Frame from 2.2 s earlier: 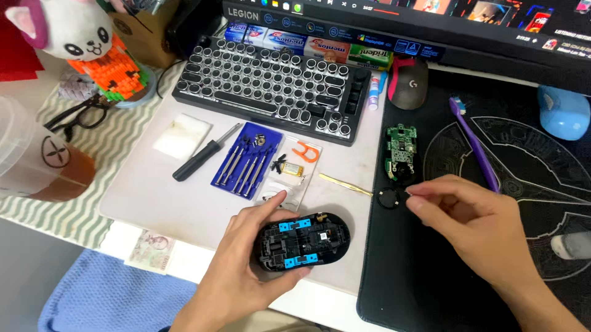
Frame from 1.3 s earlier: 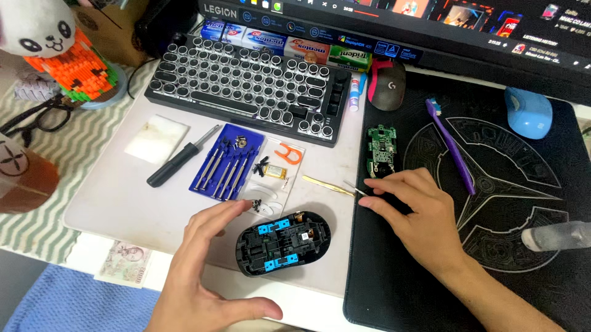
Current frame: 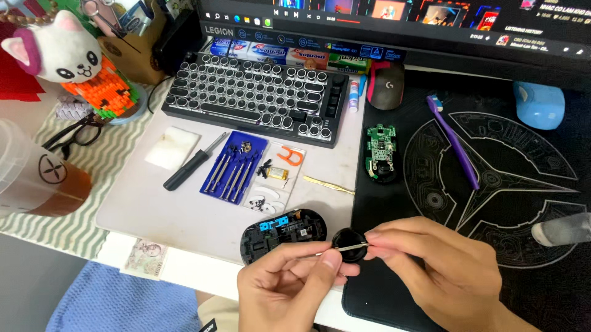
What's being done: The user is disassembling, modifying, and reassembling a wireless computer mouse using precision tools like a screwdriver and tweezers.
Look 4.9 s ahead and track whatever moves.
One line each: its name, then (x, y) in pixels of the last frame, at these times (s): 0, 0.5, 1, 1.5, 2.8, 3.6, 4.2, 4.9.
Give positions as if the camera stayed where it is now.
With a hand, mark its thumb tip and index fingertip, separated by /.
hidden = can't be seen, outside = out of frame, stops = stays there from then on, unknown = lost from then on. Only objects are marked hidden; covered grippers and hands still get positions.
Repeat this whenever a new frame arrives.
thin silver precision screwdriver: (344, 249) (333, 256) (334, 261) (334, 272) (388, 217) (374, 218) (300, 235) (299, 235)
round black magnetic cover: (349, 244) (343, 247) (346, 252) (351, 256) (396, 206) (384, 211) (317, 232) (310, 232)
left hand: (337, 256)/(336, 247) (333, 263)/(329, 257) (331, 268)/(331, 264) (341, 277)/(333, 264) (246, 200)/(242, 200) (224, 196)/(241, 205) (254, 228)/(270, 233) (252, 230)/(267, 235)
right hand: (376, 240)/(371, 239) (367, 257)/(365, 237) (363, 264)/(361, 242) (365, 262)/(363, 258) (396, 215)/(387, 201) (379, 221)/(380, 209) (312, 248)/(298, 214) (310, 242)/(300, 210)

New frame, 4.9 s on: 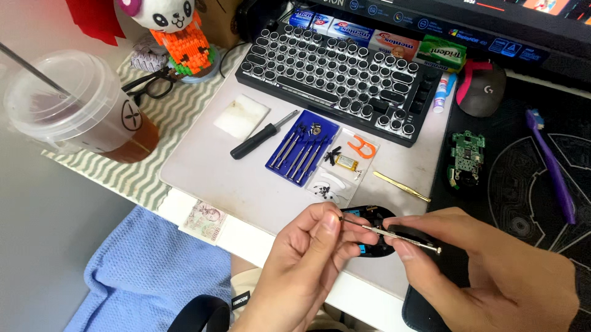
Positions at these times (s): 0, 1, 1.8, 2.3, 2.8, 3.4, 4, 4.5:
thin silver precision screwdriver: (392, 235) (429, 222) (413, 229) stops
round black magnetic cover: (410, 235) (442, 216) (420, 226) (416, 224) stops
left hand: (333, 218)/(347, 226) (337, 249)/(318, 190) (357, 266)/(342, 202) (358, 266)/(342, 202) (359, 266)/(342, 203) (359, 265)/(341, 206) (360, 265)/(344, 209) (360, 265)/(346, 212)
right hand: (404, 245)/(398, 209) (428, 225)/(439, 203) (413, 233)/(414, 219) (411, 231)/(410, 218) (408, 232)/(406, 219) stops

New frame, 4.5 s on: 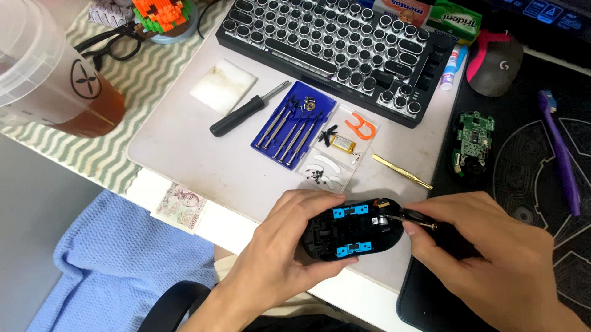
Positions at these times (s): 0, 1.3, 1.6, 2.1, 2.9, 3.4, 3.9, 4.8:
right hand: (408, 225)/(409, 211) (413, 220)/(414, 207) (411, 221)/(415, 206) (411, 217)/(416, 204) (411, 214)/(418, 197) stops

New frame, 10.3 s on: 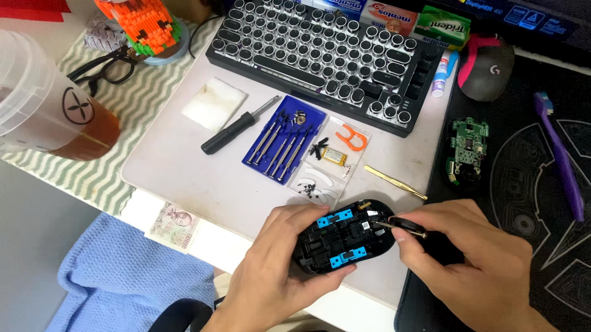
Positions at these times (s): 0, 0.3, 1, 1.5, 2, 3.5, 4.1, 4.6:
right hand: (399, 226)/(403, 216) (400, 224)/(405, 219) (396, 226)/(402, 222) stops

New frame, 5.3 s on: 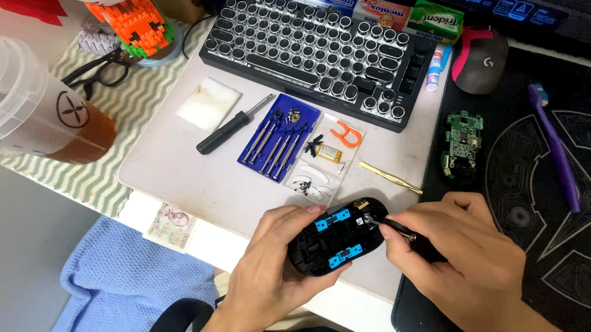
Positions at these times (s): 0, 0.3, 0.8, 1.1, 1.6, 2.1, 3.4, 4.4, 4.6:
open black mouse shell with blue parts: (337, 236) (336, 236) (336, 235) (335, 233) (337, 227) (343, 225) (351, 223) stops
thin silver precision screwdriver: (393, 230) (392, 230) (391, 229) (392, 229) (399, 227) (408, 203) (419, 199) (412, 267) (411, 264)
round black magnetic cover: (398, 226) (397, 227) (398, 227) (401, 228) (411, 226) (427, 200) (440, 198) (440, 269) (438, 267)
left hand: (347, 266)/(315, 209) (347, 265)/(315, 208) (348, 265)/(315, 207) (347, 262)/(314, 204) (348, 260)/(317, 200) (348, 266)/(315, 198) (302, 181)/(301, 187) (345, 241)/(335, 209) (347, 242)/(338, 207)
right hand: (383, 219)/(392, 223) (385, 218)/(395, 224) (382, 222)/(392, 226) (385, 222)/(398, 227) (391, 224)/(406, 224) (416, 208)/(421, 194) (429, 205)/(444, 186) (426, 263)/(438, 252) (413, 263)/(412, 251)

